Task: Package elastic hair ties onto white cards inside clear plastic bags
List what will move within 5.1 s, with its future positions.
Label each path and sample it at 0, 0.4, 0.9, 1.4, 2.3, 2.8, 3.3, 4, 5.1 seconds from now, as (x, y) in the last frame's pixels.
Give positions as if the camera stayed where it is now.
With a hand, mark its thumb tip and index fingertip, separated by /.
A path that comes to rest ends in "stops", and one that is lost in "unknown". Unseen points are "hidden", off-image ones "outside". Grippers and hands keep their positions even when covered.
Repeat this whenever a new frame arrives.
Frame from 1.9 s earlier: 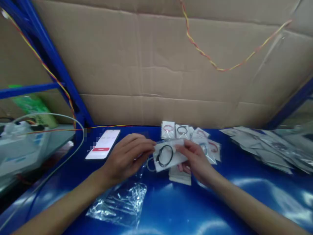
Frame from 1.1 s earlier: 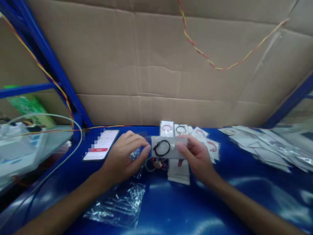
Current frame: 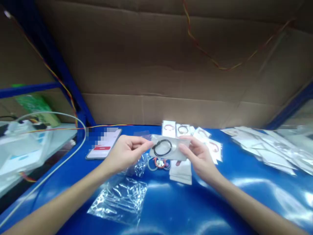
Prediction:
black hair tie with white heart: (163, 147) (162, 144) (157, 137) (150, 187) stops
white card: (169, 148) (168, 144) (156, 136) (160, 141) (188, 198) (191, 201) (193, 190) (185, 157) (181, 158)
clear plastic bag: (171, 148) (172, 145) (187, 133) (202, 135) (202, 169) (204, 154) (215, 159) (223, 159) (151, 174)
left hand: (154, 144)/(154, 151) (153, 142)/(154, 146) (143, 134)/(141, 139) (151, 141)/(148, 141) (164, 165)/(160, 168) (185, 219)/(188, 214) (195, 219)/(195, 215) (192, 175)/(188, 175) (120, 188)/(123, 161)
right hand: (179, 146)/(175, 141) (179, 142)/(176, 145) (191, 130)/(187, 132) (207, 124)/(206, 129) (189, 150)/(195, 156) (196, 134)/(201, 142) (199, 133)/(203, 141) (202, 131)/(206, 139) (133, 143)/(137, 146)

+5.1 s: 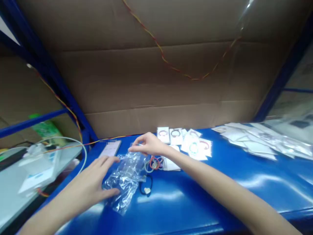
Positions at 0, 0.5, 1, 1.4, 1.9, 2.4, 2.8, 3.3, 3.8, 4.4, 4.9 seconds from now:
clear plastic bag: (133, 163) (133, 152) (133, 152) (133, 152) hidden hidden hidden hidden hidden hidden hidden
pile of clear plastic bags: (121, 190) (123, 178) (129, 161) (117, 155) stops
dark thin hair tie: (176, 133) (176, 133) (176, 133) (176, 133) (177, 131) (181, 124) (160, 151) (155, 148) (154, 151) hidden hidden
white card: (176, 136) (176, 136) (176, 136) (176, 136) (177, 134) (180, 128) (164, 160) (158, 153) (158, 156) (164, 148) (168, 148)
clear plastic bag: (176, 137) (176, 137) (176, 137) (176, 137) (177, 135) (180, 129) (165, 162) (159, 154) (160, 157) (164, 149) (166, 151)
left hand: (120, 188)/(122, 167) (122, 185)/(125, 161) (130, 164)/(132, 149) (124, 146)/(122, 131) (140, 147)/(144, 136) (144, 152)/(148, 141) (151, 156)/(150, 141) (150, 149)/(143, 139) (150, 154)/(151, 165) (148, 155)/(151, 164) (147, 154)/(143, 160)
right hand: (129, 150)/(133, 152) (139, 139)/(142, 137) (146, 132)/(144, 131) (172, 140)/(171, 133) (177, 145)/(175, 126) (178, 127)/(183, 115) (163, 155)/(161, 138) (161, 169)/(154, 149) (166, 159)/(154, 146) (166, 146)/(166, 141) (170, 141)/(172, 137)

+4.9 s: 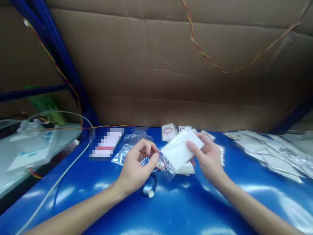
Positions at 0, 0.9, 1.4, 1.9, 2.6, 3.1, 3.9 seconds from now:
dark thin hair tie: hidden hidden hidden hidden (158, 144) (163, 159) hidden
white card: (181, 149) (179, 149) (176, 149) (169, 139) (185, 133) (180, 157) (180, 156)
clear plastic bag: (178, 152) (178, 149) (178, 148) (192, 132) (202, 157) (197, 156) (145, 138)
left hand: (157, 153)/(152, 159) (155, 151)/(164, 149) (158, 156)/(165, 154) (154, 145)/(155, 145) (158, 147)/(158, 147) (160, 163)/(168, 167) (152, 143)/(152, 134)
right hand: (187, 142)/(187, 137) (184, 150)/(184, 149) (183, 150)/(181, 147) (197, 133)/(195, 133) (191, 140)/(189, 142) (188, 159)/(188, 152) (182, 148)/(179, 136)

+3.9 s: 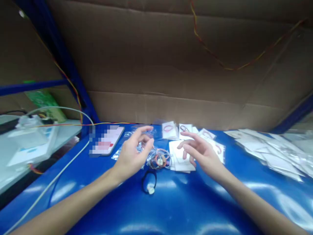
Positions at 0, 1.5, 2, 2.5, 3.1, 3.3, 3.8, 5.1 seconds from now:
pink hair tie with charm: (168, 128) hidden (172, 151) hidden hidden hidden hidden hidden
white card: (169, 130) hidden (173, 154) (167, 151) (167, 154) (168, 155) (172, 151) (179, 148)
clear plastic bag: (169, 131) hidden (173, 154) (167, 151) (168, 154) (169, 155) (173, 153) (181, 148)
left hand: (153, 141)/(152, 132) (142, 134)/(143, 127) (157, 163)/(162, 138) (156, 154)/(154, 132) (154, 150)/(153, 150) (155, 152)/(157, 153) (158, 152)/(158, 151) (155, 154)/(166, 146)

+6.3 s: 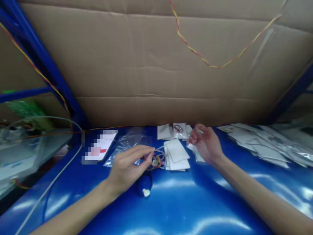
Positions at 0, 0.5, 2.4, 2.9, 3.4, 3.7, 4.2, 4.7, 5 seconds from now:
white card: (160, 148) (173, 148) (175, 157) stops
clear plastic bag: (197, 136) (205, 154) (124, 127) (130, 128) (130, 137) (130, 137) (130, 137) hidden hidden
left hand: (152, 155)/(155, 154) (160, 164)/(168, 159) (120, 126)/(120, 124) (123, 127)/(124, 127) (111, 123)/(114, 126) (107, 134)/(109, 128) (102, 122)/(108, 118) (157, 165)/(164, 160) (150, 159)/(157, 152)
right hand: (198, 127)/(198, 131) (181, 141)/(176, 145) unknown

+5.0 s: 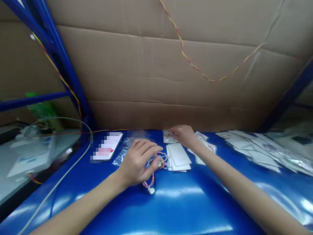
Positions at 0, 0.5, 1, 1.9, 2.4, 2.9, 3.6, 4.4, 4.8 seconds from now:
light green hair tie: (169, 135) (160, 150) (158, 162) (166, 151) (170, 143) (163, 150) (164, 139) (158, 146) (158, 146)
white card: (170, 136) (164, 148) (163, 161) (170, 151) (174, 143) (169, 149) (152, 142) (153, 135) (179, 144)
clear plastic bag: (170, 137) (165, 148) (164, 161) (170, 152) (174, 144) (171, 149) (177, 137) (208, 152) (202, 160)
left hand: (157, 157)/(164, 151) (160, 151)/(157, 134) (164, 166)/(158, 158) (163, 153)/(162, 151) (155, 147)/(155, 150) (162, 153)/(151, 153) (151, 144)/(144, 143) (149, 138)/(140, 136) (165, 158)/(162, 158)
right hand: (173, 134)/(168, 134) (180, 150)/(170, 141) (170, 158)/(170, 155) (176, 147)/(176, 145) (180, 141)/(179, 139) (176, 149)/(177, 150) (185, 137)/(188, 137) (194, 135)/(191, 142) (187, 138)/(187, 144)

